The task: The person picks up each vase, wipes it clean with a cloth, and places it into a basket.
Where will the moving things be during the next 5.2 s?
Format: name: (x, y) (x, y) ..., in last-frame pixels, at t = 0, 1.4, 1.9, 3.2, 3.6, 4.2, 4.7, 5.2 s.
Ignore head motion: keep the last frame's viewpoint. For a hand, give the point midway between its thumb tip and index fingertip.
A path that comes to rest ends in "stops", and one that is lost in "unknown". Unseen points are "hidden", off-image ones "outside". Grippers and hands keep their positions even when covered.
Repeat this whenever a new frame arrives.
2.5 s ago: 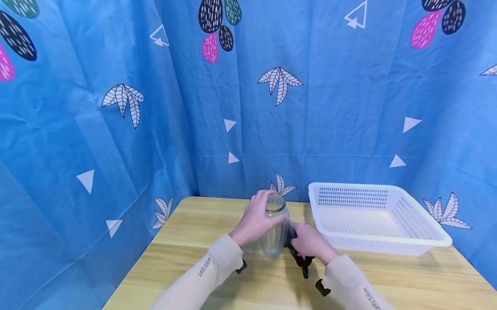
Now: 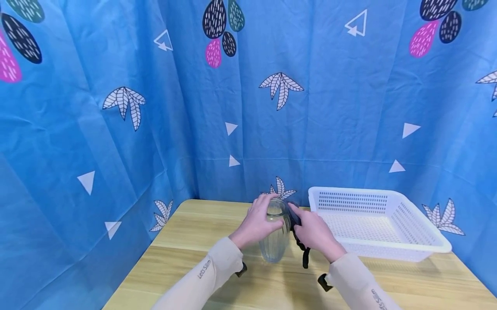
dark gray and pink cloth: (297, 226) (294, 226) (295, 252) (295, 250) (297, 244) (296, 219) (297, 245) (298, 246)
right hand: (290, 216) (288, 214) (286, 240) (287, 238) (288, 235) (291, 213) (285, 234) (288, 236)

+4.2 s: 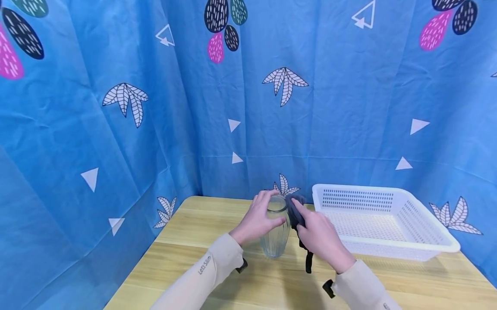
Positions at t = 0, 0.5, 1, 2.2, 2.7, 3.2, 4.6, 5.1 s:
dark gray and pink cloth: (299, 218) (300, 243) (301, 245) (299, 248) (301, 232) (298, 219) (298, 220) (298, 248)
right hand: (294, 212) (288, 232) (291, 234) (289, 236) (295, 225) (292, 210) (293, 210) (290, 236)

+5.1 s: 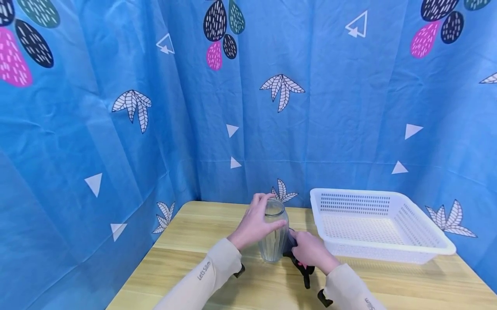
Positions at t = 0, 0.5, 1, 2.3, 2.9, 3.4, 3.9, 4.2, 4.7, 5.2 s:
dark gray and pink cloth: (296, 251) (298, 238) (296, 223) (297, 228) (295, 234) (298, 252) (297, 225) (295, 223) (296, 251) (298, 244)
right hand: (288, 239) (291, 229) (290, 214) (292, 221) (287, 224) (289, 241) (292, 220) (290, 215) (290, 239) (292, 238)

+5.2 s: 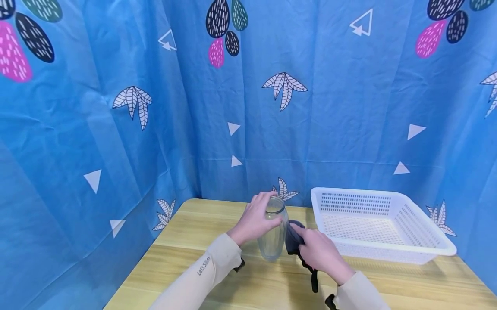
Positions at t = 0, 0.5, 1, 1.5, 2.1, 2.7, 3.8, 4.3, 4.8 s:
dark gray and pink cloth: (298, 243) (296, 220) (297, 248) (298, 246) (296, 222) (296, 247) (296, 242) (297, 245) (296, 223)
right hand: (292, 237) (292, 212) (289, 235) (291, 237) (290, 214) (288, 237) (287, 229) (289, 234) (292, 216)

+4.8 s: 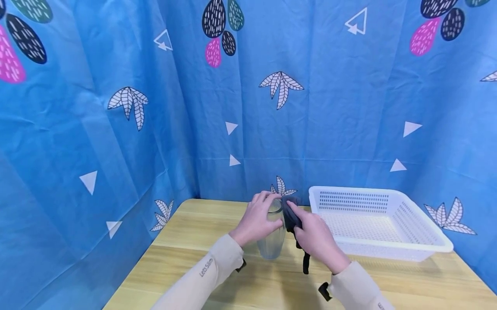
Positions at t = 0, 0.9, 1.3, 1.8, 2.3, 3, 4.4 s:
dark gray and pink cloth: (294, 221) (294, 242) (294, 221) (294, 229) (294, 247) (292, 220) (289, 216)
right hand: (290, 215) (287, 233) (291, 214) (288, 221) (287, 238) (289, 213) (287, 209)

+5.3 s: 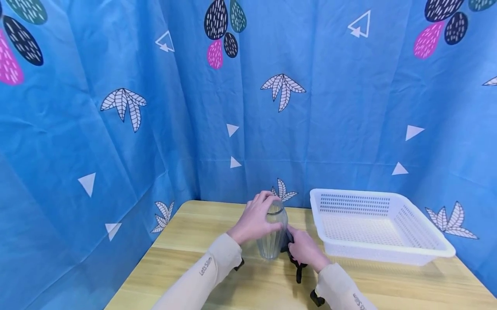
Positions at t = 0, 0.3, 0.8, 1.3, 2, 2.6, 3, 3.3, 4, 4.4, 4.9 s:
clear ribbed glass vase: (271, 229) (273, 230) (273, 229) (273, 229) (273, 228) (273, 228) (273, 228) (274, 227) (273, 226) (274, 224) (283, 212)
dark gray and pink cloth: (292, 246) (293, 244) (294, 239) (304, 241) stops
left hand: (279, 213) (281, 212) (280, 212) (280, 212) (280, 212) (280, 212) (280, 211) (278, 208) (271, 214) (273, 210) (287, 196)
right hand: (285, 234) (290, 234) (294, 230) (344, 213) (416, 216) (425, 224) stops

